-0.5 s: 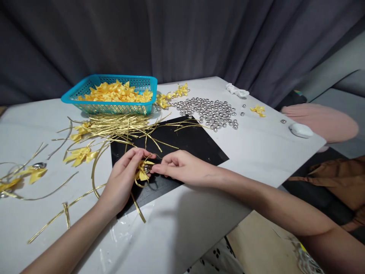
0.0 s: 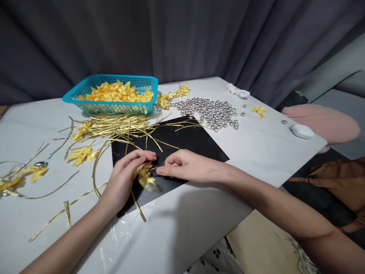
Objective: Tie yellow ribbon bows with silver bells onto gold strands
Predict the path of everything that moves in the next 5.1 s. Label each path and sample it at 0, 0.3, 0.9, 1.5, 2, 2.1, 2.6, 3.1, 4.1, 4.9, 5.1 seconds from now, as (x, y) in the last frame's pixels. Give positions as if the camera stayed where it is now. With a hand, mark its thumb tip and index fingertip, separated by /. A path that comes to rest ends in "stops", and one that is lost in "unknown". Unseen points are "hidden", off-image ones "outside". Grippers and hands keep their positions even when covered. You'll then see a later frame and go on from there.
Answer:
yellow ribbon bow with silver bell: (146, 176) (146, 172) (153, 168) (155, 170) (156, 171) (160, 170) (168, 170) (164, 175) (158, 169) stops
pink thread snips: (155, 167) (161, 152) (169, 158) (168, 160) (168, 158) (170, 156) (169, 153) (170, 156) (174, 159) (171, 160) (171, 160)
left hand: (147, 154)/(152, 159) (154, 172)/(151, 157) (159, 176)/(157, 164) (158, 174)/(155, 158) (154, 174)/(158, 172) (152, 175)/(161, 174) (161, 169)/(163, 169) (162, 173)/(165, 171) (160, 169)/(162, 160) stops
right hand: (151, 173)/(175, 175) (159, 157)/(181, 160) (153, 171)/(168, 169) (160, 176)/(166, 171) (161, 169)/(169, 164) (161, 167)/(169, 163) (155, 167)/(165, 161) (153, 169)/(163, 161) (164, 170)/(187, 164) (160, 170)/(181, 166) (160, 170)/(182, 165)

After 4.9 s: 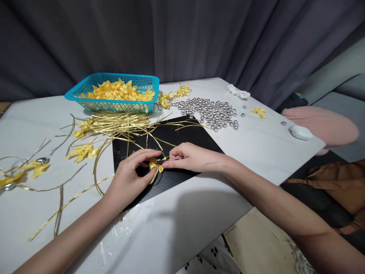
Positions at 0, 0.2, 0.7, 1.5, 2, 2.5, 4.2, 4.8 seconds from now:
pink thread snips: (171, 158) (171, 158) (171, 159) hidden hidden hidden (191, 137) (191, 137)
right hand: (160, 168)/(181, 164) (160, 168)/(182, 164) (159, 170)/(181, 165) (158, 166)/(177, 166) (157, 167)/(176, 168) (156, 168)/(176, 167) (170, 137)/(169, 135) (156, 164)/(154, 165)

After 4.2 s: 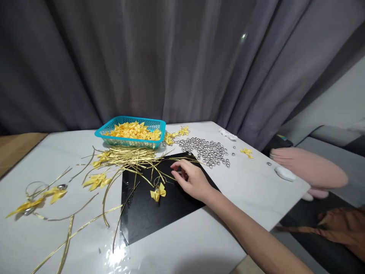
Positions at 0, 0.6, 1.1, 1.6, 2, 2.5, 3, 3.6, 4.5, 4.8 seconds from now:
yellow ribbon bow with silver bell: (158, 192) (154, 195) (156, 202) (158, 194) (159, 202) (162, 199) (155, 199) (163, 202) (157, 193) (160, 198)
right hand: (173, 172)/(171, 170) (159, 195)/(157, 197) (162, 203)/(159, 199) (157, 195)/(159, 190) (158, 190)/(163, 189) (159, 187)/(163, 183) (157, 196)/(158, 197) (154, 193)/(157, 194) (160, 186)/(167, 186) (157, 192)/(160, 196)

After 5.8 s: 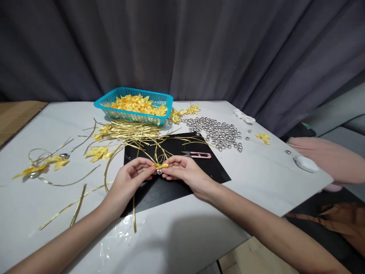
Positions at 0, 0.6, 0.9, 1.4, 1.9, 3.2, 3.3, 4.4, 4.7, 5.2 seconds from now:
left hand: (158, 165)/(153, 165) (159, 167)/(151, 162) (155, 166)/(145, 160) (162, 170)/(158, 176) (163, 172)/(158, 178) (157, 166)/(153, 175) (157, 166)/(153, 175) (162, 169)/(156, 176) (163, 170)/(157, 176) (163, 171)/(159, 178)
right hand: (160, 170)/(163, 166) (158, 170)/(162, 170) (155, 176)/(162, 171) (159, 177)/(163, 174) (165, 181)/(164, 165) (164, 169)/(170, 173) (164, 168)/(170, 172) (166, 171)/(171, 171) (169, 171)/(173, 170) (161, 171)/(163, 168)

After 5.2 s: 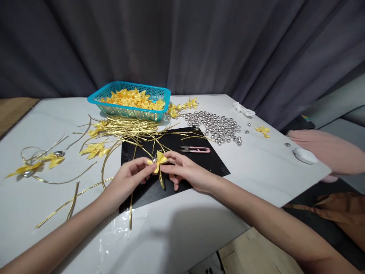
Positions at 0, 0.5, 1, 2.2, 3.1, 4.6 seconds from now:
yellow ribbon bow with silver bell: (158, 161) (156, 162) (168, 184) (162, 173) (160, 170) (179, 109)
left hand: (161, 166)/(156, 174) (158, 166)/(153, 174) (165, 174)/(166, 180) (154, 163)/(153, 166) (157, 164)/(154, 159) (151, 156)/(151, 162)
right hand: (159, 167)/(161, 163) (166, 157)/(168, 158) (163, 162)/(163, 163) (164, 161)/(166, 164) (161, 165)/(162, 169) (182, 105)/(183, 107)

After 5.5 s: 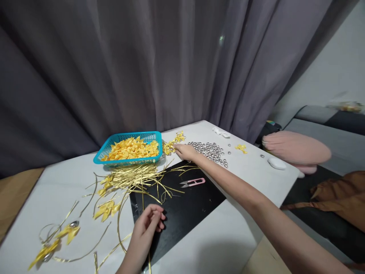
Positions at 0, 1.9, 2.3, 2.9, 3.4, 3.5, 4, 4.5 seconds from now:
plain yellow ribbon bow: hidden hidden (144, 153) (153, 191) (157, 201) (152, 205) (155, 206) (159, 210)
right hand: (174, 152)/(173, 147) (134, 144)/(136, 141) (139, 150)/(139, 154) (155, 189)/(157, 194) (156, 198)/(150, 199) (153, 203)/(150, 201) (156, 200)/(154, 201) (161, 204)/(160, 205)

